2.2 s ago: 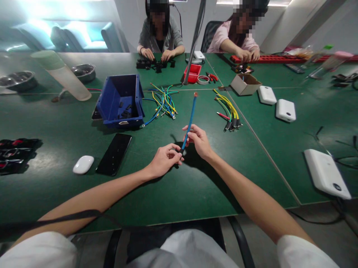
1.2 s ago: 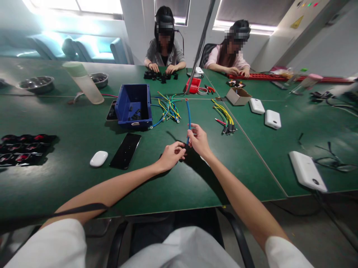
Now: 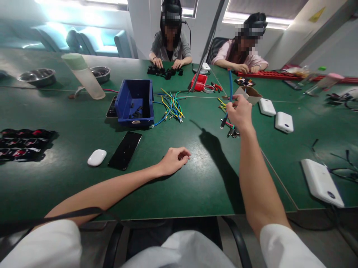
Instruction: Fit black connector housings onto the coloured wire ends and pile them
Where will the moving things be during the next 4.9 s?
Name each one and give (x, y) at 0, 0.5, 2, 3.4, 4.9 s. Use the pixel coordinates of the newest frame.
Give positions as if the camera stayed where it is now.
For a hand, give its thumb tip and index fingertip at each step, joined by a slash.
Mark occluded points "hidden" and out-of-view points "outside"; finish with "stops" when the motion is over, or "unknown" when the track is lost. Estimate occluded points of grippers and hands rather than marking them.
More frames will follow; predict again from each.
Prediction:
blue wire with black connector: (231, 97) (237, 104) (237, 114) (236, 114) (236, 117)
left hand: (189, 158)/(192, 158) (190, 158)/(192, 158) (189, 158)/(192, 159) (144, 108)/(145, 108) (146, 110)/(145, 111)
right hand: (229, 105)/(229, 100) (238, 109)/(237, 106) (238, 120)/(240, 119) (239, 116)/(240, 113) (197, 120)/(196, 118)

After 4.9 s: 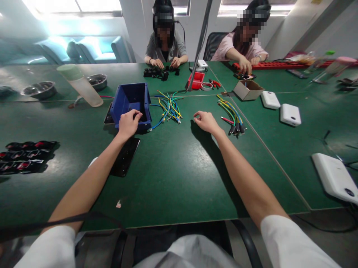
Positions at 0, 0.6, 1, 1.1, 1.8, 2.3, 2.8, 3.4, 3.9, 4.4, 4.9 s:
yellow-green wire: hidden hidden hidden hidden hidden hidden (174, 105) (177, 103) (188, 109) (191, 120) (189, 124)
black connector housing: hidden hidden (135, 109) (134, 107) (182, 146) (179, 152) (176, 152) (177, 151) (175, 151) (171, 144) (170, 142)
left hand: (141, 114)/(141, 115) (140, 115)/(141, 113) (138, 109)/(140, 112) (137, 107)/(139, 112) (180, 143)/(180, 153) (187, 154)/(189, 152) (185, 156)/(187, 155) (184, 155)/(186, 153) (182, 153)/(185, 152) (176, 145)/(178, 143) (174, 144)/(176, 141)
right hand: (195, 120)/(194, 118) (188, 118)/(186, 117) (185, 122)/(184, 120) (185, 122)/(184, 120) (186, 119)/(184, 119) (184, 119)/(184, 119) (176, 113)/(178, 114) (179, 110)/(180, 112) (183, 116)/(186, 117) (184, 131)/(189, 132) (181, 139)/(187, 139)

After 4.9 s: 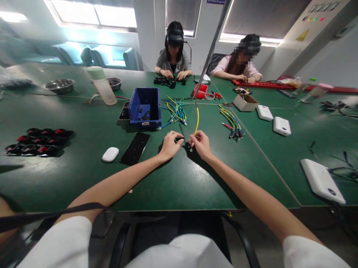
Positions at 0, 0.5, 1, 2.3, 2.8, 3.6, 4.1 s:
yellow-green wire: (197, 124) (203, 123) stops

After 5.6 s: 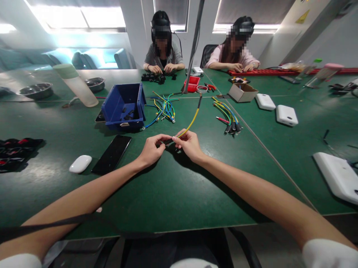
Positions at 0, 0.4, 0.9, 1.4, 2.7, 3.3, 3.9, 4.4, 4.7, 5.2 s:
left hand: (166, 145)/(173, 139) (165, 144)/(172, 139) (166, 144)/(173, 139) (167, 144)/(174, 139) (167, 144)/(172, 140) (166, 143)/(170, 141) (167, 142)/(168, 141) (167, 142)/(168, 142) (168, 143)/(168, 142) (170, 144)/(167, 145)

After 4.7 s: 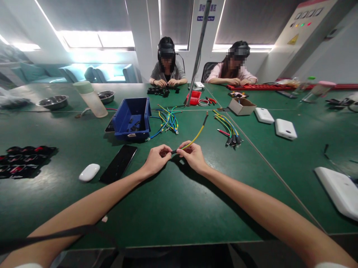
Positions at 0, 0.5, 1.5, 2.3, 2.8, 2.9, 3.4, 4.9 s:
yellow-green wire: (196, 138) (194, 136) (195, 136) (195, 136) (194, 138) (192, 139) (187, 142) (191, 132)
right hand: (177, 151)/(180, 149) (175, 151)/(178, 147) (174, 150)/(176, 145) (174, 152)/(174, 146) (173, 153)/(173, 149) (172, 153)/(172, 149) (171, 152)/(174, 145) (177, 149)/(179, 137)

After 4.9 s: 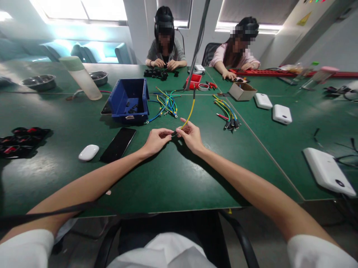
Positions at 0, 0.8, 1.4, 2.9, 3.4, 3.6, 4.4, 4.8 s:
yellow-green wire: (191, 113) (189, 113) (216, 93) (230, 96) (229, 100) (229, 103) stops
black connector housing: (175, 133) (176, 132) (203, 118) (234, 115) (234, 117) stops
left hand: (174, 137)/(174, 134) (174, 138)/(174, 133) (173, 142)/(176, 140) (173, 143)/(178, 144) stops
right hand: (177, 130)/(179, 119) (178, 129)/(181, 118) (203, 115)/(208, 100) (233, 113)/(232, 106) (233, 115)/(230, 106) (233, 115)/(230, 107) (234, 117)/(231, 111) (235, 117)/(233, 110)

